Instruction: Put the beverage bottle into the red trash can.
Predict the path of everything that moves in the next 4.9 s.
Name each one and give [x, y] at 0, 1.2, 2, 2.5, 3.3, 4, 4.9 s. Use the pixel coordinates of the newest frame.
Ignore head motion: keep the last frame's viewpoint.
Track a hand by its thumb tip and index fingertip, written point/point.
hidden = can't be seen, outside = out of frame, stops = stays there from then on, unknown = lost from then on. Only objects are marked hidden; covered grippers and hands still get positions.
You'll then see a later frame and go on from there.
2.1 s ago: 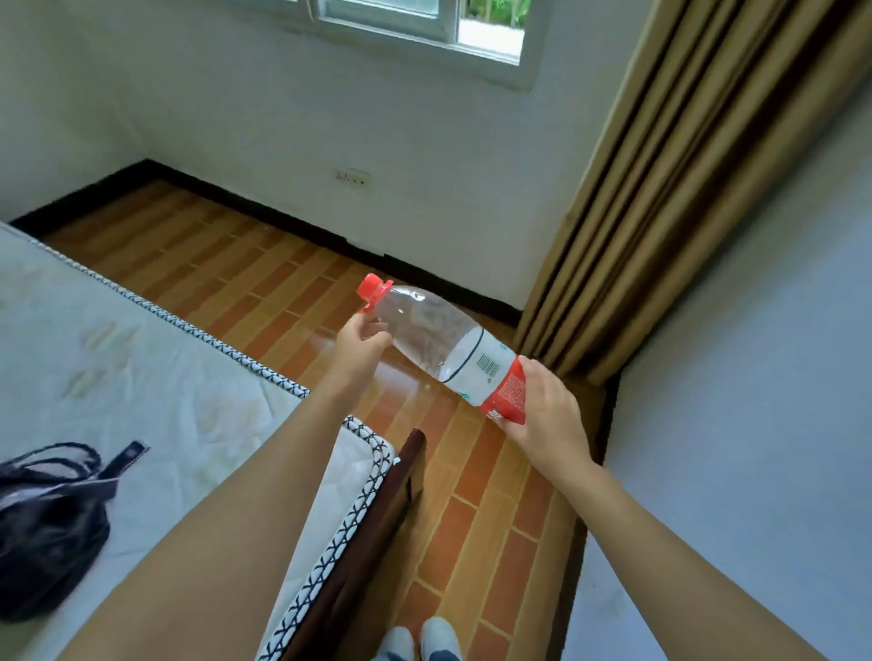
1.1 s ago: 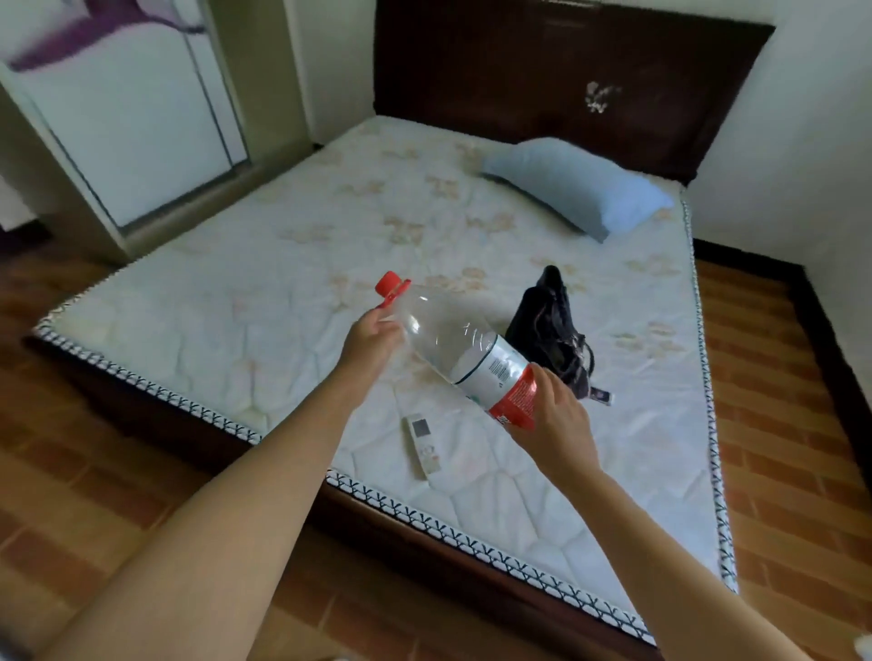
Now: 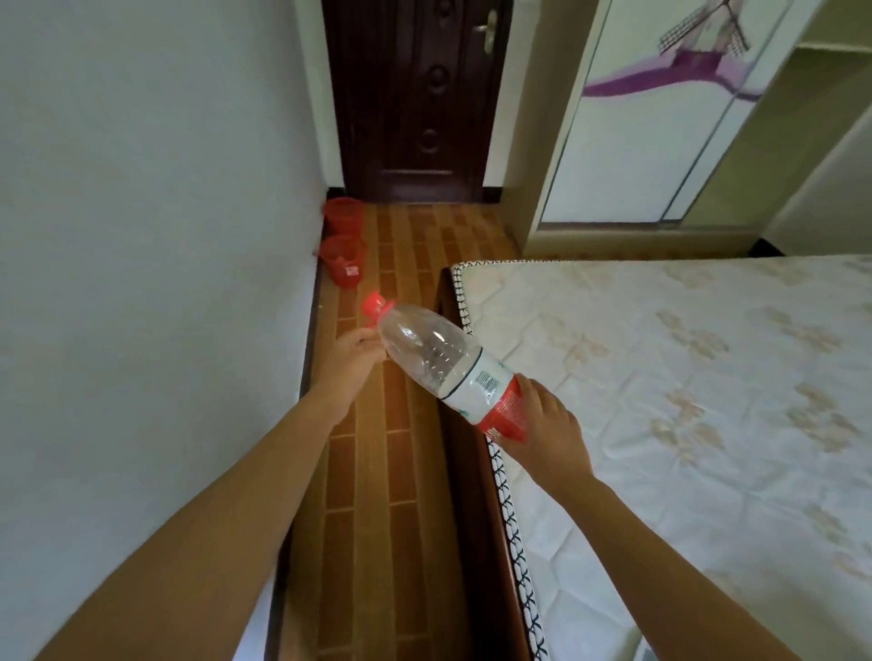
large clear plastic bottle with red cap and red-white label: [452, 368] [395, 213] [413, 128] [413, 99] [429, 75] [374, 74] [344, 99]
left hand: [395, 341]/[395, 332] [360, 195]/[359, 191] [389, 113]/[390, 113] [393, 85]/[394, 86] [411, 68]/[411, 66] [357, 74]/[351, 73] [347, 102]/[336, 103]
right hand: [487, 434]/[520, 372] [414, 248]/[435, 216] [431, 155]/[443, 132] [424, 123]/[440, 105] [445, 94]/[451, 79] [396, 86]/[389, 71] [363, 104]/[341, 94]

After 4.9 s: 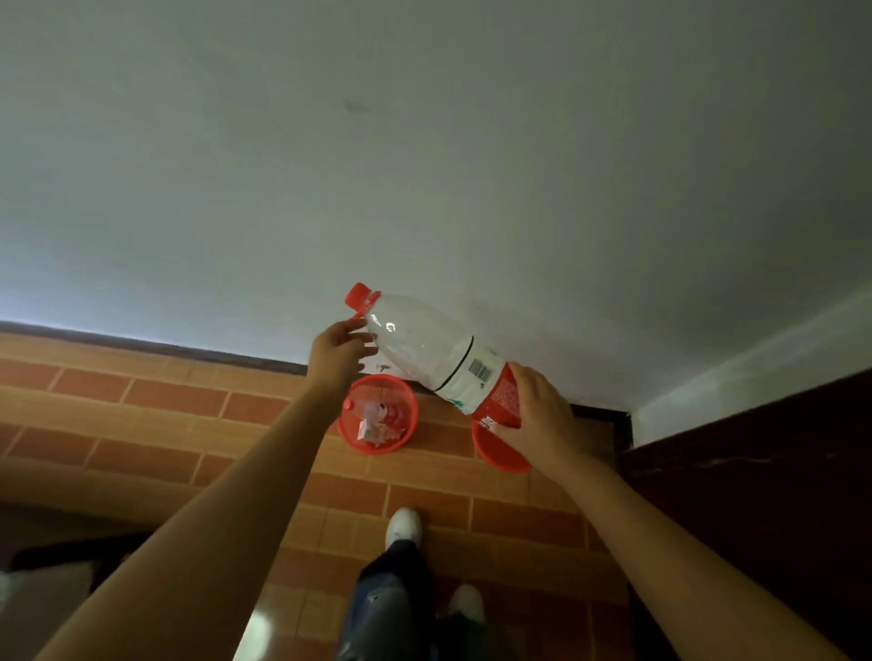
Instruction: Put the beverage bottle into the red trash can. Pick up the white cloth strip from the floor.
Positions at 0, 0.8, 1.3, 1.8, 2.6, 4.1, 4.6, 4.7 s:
large clear plastic bottle with red cap and red-white label: [440, 357] [372, 398] [357, 408] [358, 419] stops
left hand: [361, 352]/[368, 325] [354, 391]/[331, 385] [340, 400]/[309, 400] [353, 407]/[321, 399] [349, 418]/[320, 409] outside outside outside
right hand: [483, 427]/[509, 358] [404, 424]/[409, 386] [395, 424]/[401, 390] [407, 429]/[410, 409] [406, 431]/[411, 407] [257, 395]/[219, 360] [61, 458]/[25, 428] [15, 457]/outside

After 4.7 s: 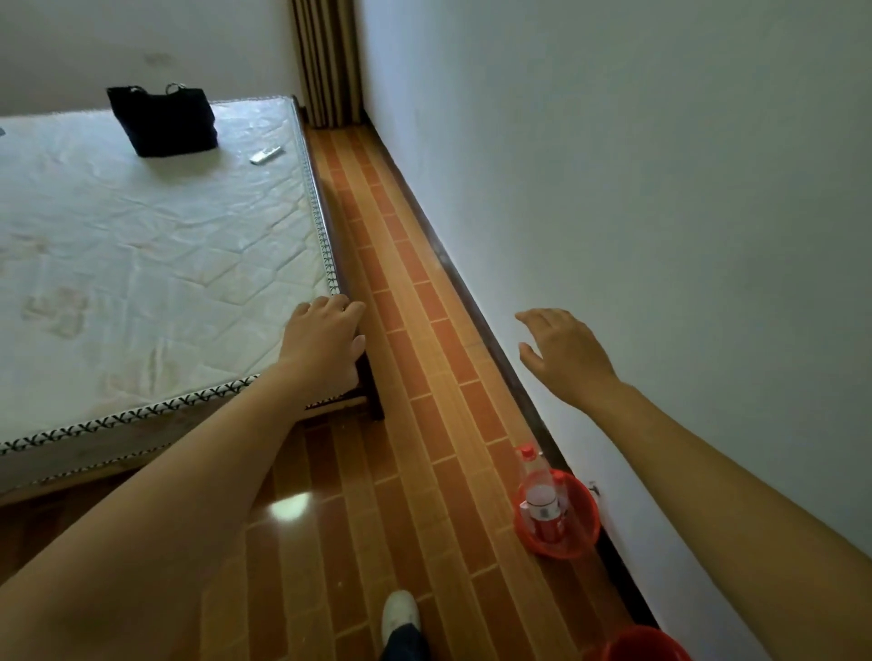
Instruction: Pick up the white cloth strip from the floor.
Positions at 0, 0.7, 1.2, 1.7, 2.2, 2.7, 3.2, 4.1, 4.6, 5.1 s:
left hand: [360, 338]/[360, 307] [364, 222]/[359, 210] [379, 139]/[371, 129] [355, 105]/[348, 98] [340, 69]/[335, 65] [334, 39]/[330, 38] [318, 26]/[313, 24] [283, 5]/[277, 3] outside [258, 1]/[251, 0]
right hand: [519, 340]/[518, 313] [475, 221]/[475, 208] [460, 137]/[456, 127] [421, 99]/[418, 93] [396, 63]/[396, 60] [383, 37]/[381, 35] [359, 19]/[358, 16] outside outside outside

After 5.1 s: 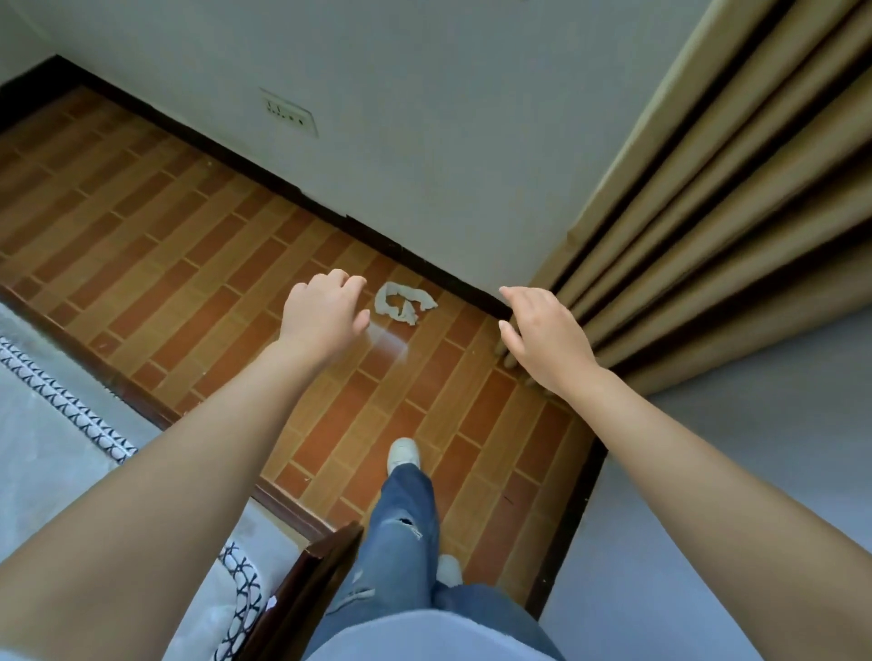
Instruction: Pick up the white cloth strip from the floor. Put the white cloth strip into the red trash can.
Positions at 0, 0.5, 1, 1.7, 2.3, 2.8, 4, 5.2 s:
crumpled white cloth strip: [401, 297] [401, 297] [401, 297] [401, 297] [401, 297] [397, 296] [421, 288] [356, 27]
left hand: [368, 302]/[358, 272] [382, 288]/[375, 267] [395, 347]/[390, 331] [390, 355]/[379, 336] [393, 355]/[378, 337] [393, 356]/[378, 337] [393, 350]/[384, 341] [400, 211]/[403, 185]
right hand: [504, 319]/[505, 288] [455, 297]/[464, 272] [440, 341]/[446, 322] [427, 343]/[429, 329] [408, 325]/[411, 312] [412, 319]/[411, 308] [439, 288]/[439, 286] outside

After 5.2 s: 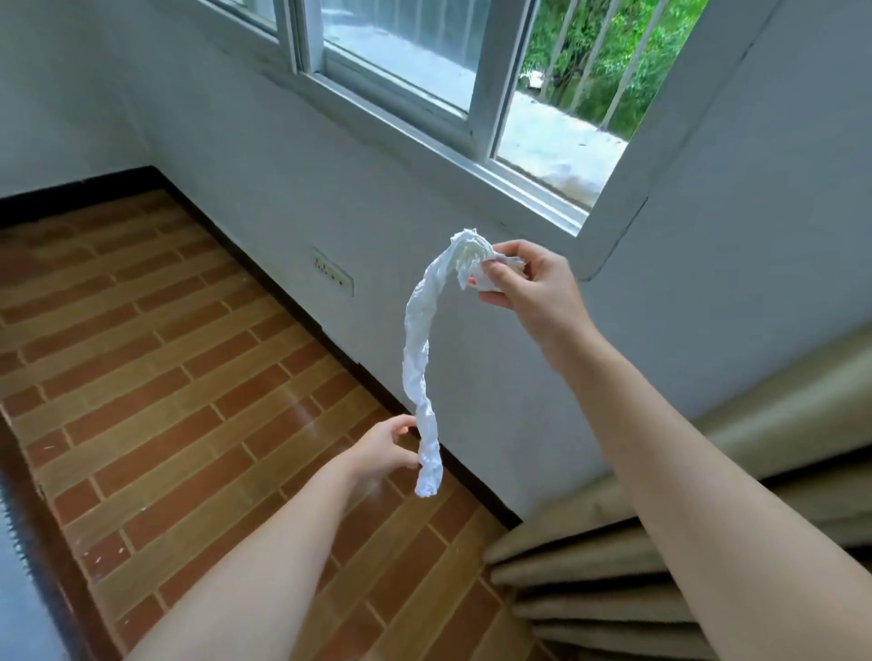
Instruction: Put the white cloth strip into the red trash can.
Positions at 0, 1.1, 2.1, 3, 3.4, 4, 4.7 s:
crumpled white cloth strip: [422, 316] [166, 436] hidden hidden hidden hidden hidden
left hand: [419, 464]/[427, 427] [178, 541]/[210, 523] unknown
right hand: [486, 263]/[479, 263] [340, 344]/[323, 345] unknown

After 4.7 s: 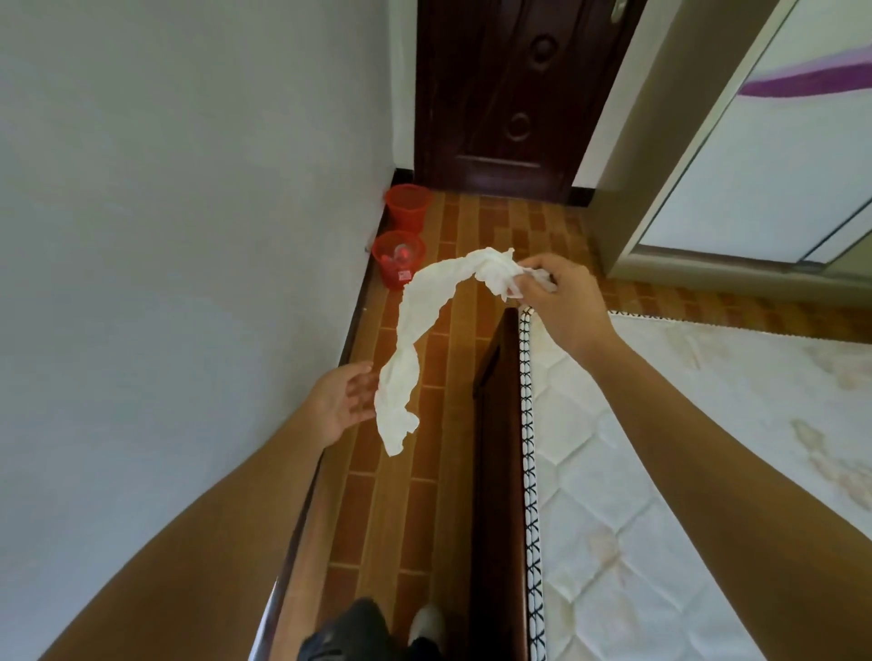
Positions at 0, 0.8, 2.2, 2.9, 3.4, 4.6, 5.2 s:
crumpled white cloth strip: [420, 308] [433, 120] [475, 45] [453, 30] [438, 49] [406, 185] [406, 204]
left hand: [373, 364]/[376, 364] [406, 165]/[408, 174] [450, 81]/[448, 90] [436, 62]/[435, 69] [428, 80]/[427, 84] [403, 198]/[394, 197] [403, 210]/[391, 202]
right hand: [517, 269]/[512, 264] [490, 100]/[491, 101] [510, 31]/[506, 34] [478, 18]/[474, 21] [457, 36]/[454, 41] [415, 172]/[413, 174] [412, 195]/[410, 199]

